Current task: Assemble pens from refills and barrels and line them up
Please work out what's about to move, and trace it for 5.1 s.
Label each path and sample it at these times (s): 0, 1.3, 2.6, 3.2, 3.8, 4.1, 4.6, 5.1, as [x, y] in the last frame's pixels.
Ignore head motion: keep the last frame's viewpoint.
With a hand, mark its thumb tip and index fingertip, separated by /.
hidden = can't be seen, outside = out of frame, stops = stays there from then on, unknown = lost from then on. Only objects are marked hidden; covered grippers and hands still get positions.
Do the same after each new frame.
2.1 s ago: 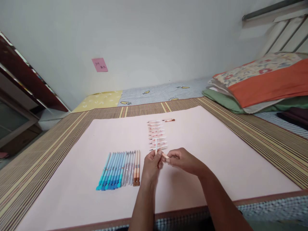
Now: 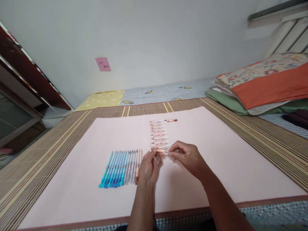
peach pen barrel with white refill: [151, 150] [160, 147] [162, 161] [164, 156] [165, 165] [164, 164] [167, 166] [167, 159]
peach pen top with brown bear: [162, 151] [169, 147] [168, 144] [168, 143] [172, 142] [171, 141] stops
left hand: [158, 149]/[158, 152] [160, 146]/[165, 152] [164, 151]/[166, 159] [167, 151]/[167, 159] [170, 155]/[165, 151] [169, 154]/[164, 150] [170, 156]/[168, 144] [173, 155]/[164, 140]
right hand: [168, 153]/[171, 154] [168, 144]/[168, 150] [167, 147]/[167, 151] [165, 150]/[164, 152] [170, 149]/[167, 151] [168, 148]/[167, 152] [170, 149]/[167, 151] [166, 149]/[171, 152]

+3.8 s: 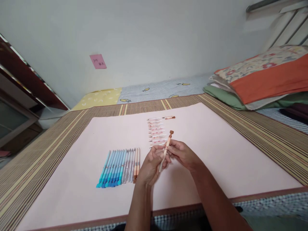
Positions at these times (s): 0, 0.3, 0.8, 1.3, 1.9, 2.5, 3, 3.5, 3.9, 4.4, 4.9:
peach pen barrel with white refill: [162, 164] [162, 162] [164, 164] [164, 157] [164, 154] [165, 156] [161, 158] [161, 163] [164, 162] [165, 161] [160, 153]
peach pen top with brown bear: [169, 140] [168, 139] [169, 138] [167, 138] [169, 140] [176, 137] [169, 140] [169, 140] [171, 139] [173, 138] [169, 137]
left hand: [166, 153]/[162, 149] [166, 152]/[162, 148] [167, 154]/[165, 142] [170, 153]/[161, 138] [168, 153]/[159, 138] [166, 152]/[168, 157] [163, 148]/[167, 155] [167, 152]/[169, 155] [168, 154]/[167, 158] [167, 153]/[167, 159] [165, 151]/[161, 155]
right hand: [167, 147]/[165, 149] [165, 146]/[164, 150] [167, 147]/[164, 149] [163, 147]/[169, 150] [162, 148]/[164, 149] [166, 144]/[171, 146] [163, 148]/[162, 148] [167, 146]/[162, 147] [168, 148]/[165, 147] [170, 148]/[166, 148] [161, 144]/[166, 149]

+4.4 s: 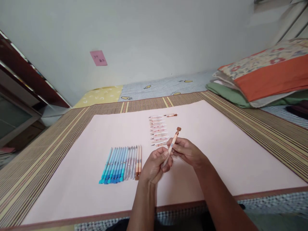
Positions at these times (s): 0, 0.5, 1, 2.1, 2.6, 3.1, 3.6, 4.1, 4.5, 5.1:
peach pen barrel with white refill: [167, 158] [163, 150] [167, 150] [162, 147] [163, 146] [158, 144] [153, 144] [150, 144] [150, 149] [149, 155]
peach pen top with brown bear: [176, 135] [172, 134] [178, 132] [180, 138] [181, 137] [175, 140] [171, 144] [170, 145] [166, 163] [155, 172]
left hand: [169, 151]/[170, 156] [168, 149]/[163, 152] [169, 147]/[169, 154] [167, 148]/[162, 149] [167, 147]/[163, 148] [162, 143]/[159, 144] [157, 141]/[155, 148] [153, 141]/[151, 149] [150, 141]/[147, 151] [107, 148]/[107, 149]
right hand: [173, 145]/[169, 145] [163, 141]/[168, 146] [170, 138]/[174, 143] [184, 129]/[177, 132] [188, 128]/[177, 131] [178, 133]/[172, 134] [175, 134]/[168, 136] [176, 131]/[165, 139] [157, 156]/[158, 157] [147, 163]/[147, 152]

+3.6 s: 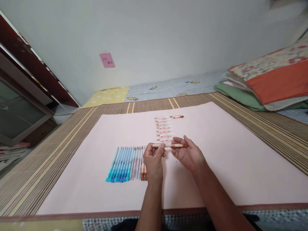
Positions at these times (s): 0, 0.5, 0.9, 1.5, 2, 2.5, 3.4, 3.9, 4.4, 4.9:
peach pen barrel with white refill: [159, 145] [156, 145] [156, 150] [155, 155] [149, 156] [148, 155] [149, 155] stops
peach pen top with brown bear: [178, 146] [177, 146] [172, 164] [160, 174] [150, 175] [150, 173] [149, 173] [148, 173] [148, 170] [148, 170]
left hand: [164, 143]/[161, 149] [160, 142]/[157, 150] [157, 142]/[153, 152] [114, 147]/[114, 148] [121, 146]/[120, 145] [123, 146]/[122, 146] [124, 146]/[124, 145] [125, 146]/[124, 145] [128, 144]/[128, 144] [131, 143]/[131, 143]
right hand: [182, 136]/[175, 138] [183, 133]/[171, 140] [163, 157]/[164, 158] [152, 164]/[153, 153] [151, 167]/[149, 155] [151, 183]/[145, 163] [155, 182]/[149, 176] [154, 183]/[149, 179] [184, 121]/[182, 120] [180, 117]/[177, 117]

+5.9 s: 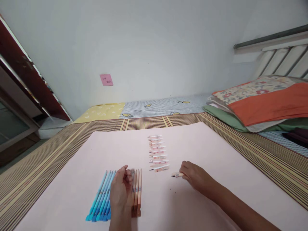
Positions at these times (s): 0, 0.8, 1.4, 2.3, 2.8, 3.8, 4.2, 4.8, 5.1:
white pen refill: [180, 176] [186, 181] [186, 181] [186, 181] [186, 181] [187, 183] [192, 184] [193, 185] [194, 178]
peach pen barrel: hidden [178, 169] [178, 169] [178, 169] [177, 170] [173, 173] [167, 173] [169, 178] [169, 174]
left hand: [128, 167]/[127, 166] [130, 166]/[130, 166] [129, 166]/[128, 166] [159, 181]/[155, 184] [176, 167]/[179, 165] [175, 171]/[168, 167] [172, 178]/[167, 174] [172, 177]/[170, 175] [170, 174]/[169, 173]
right hand: [185, 174]/[185, 180] [180, 155]/[176, 154] [168, 141]/[166, 142] [197, 180]/[198, 182] [193, 177]/[192, 180] [199, 183]/[196, 185] [204, 187]/[201, 188] [207, 190]/[204, 188] [199, 177]/[199, 176]

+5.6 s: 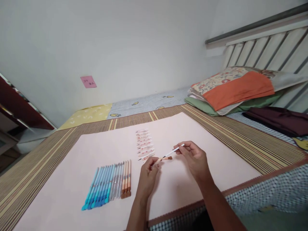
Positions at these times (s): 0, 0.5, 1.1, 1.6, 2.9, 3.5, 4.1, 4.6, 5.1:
peach pen top with brown bear: [167, 158] [167, 158] [167, 158] [167, 158] [160, 157] [160, 160] [160, 159] [159, 156] [163, 151]
white pen refill: [173, 151] [168, 156] [164, 161] [154, 158] [141, 155] [142, 155] [148, 154] [144, 155] [151, 154]
peach pen barrel: [156, 163] [157, 166] [161, 170] [153, 166] [142, 162] [142, 163] [148, 162] [146, 164] [151, 160]
left hand: [159, 164]/[162, 163] [163, 165]/[165, 165] [165, 165]/[170, 165] [158, 162]/[159, 166] [151, 159]/[149, 161] [151, 161]/[150, 163] [151, 158]/[156, 163] [157, 160]/[154, 159] [154, 159]/[158, 161]
right hand: [179, 145]/[178, 146] [174, 150]/[172, 150] [166, 156]/[163, 157] [183, 185]/[180, 185] [159, 158]/[157, 159] [155, 162]/[154, 161] [160, 157]/[162, 159] [157, 159]/[158, 159] [162, 151]/[162, 152]

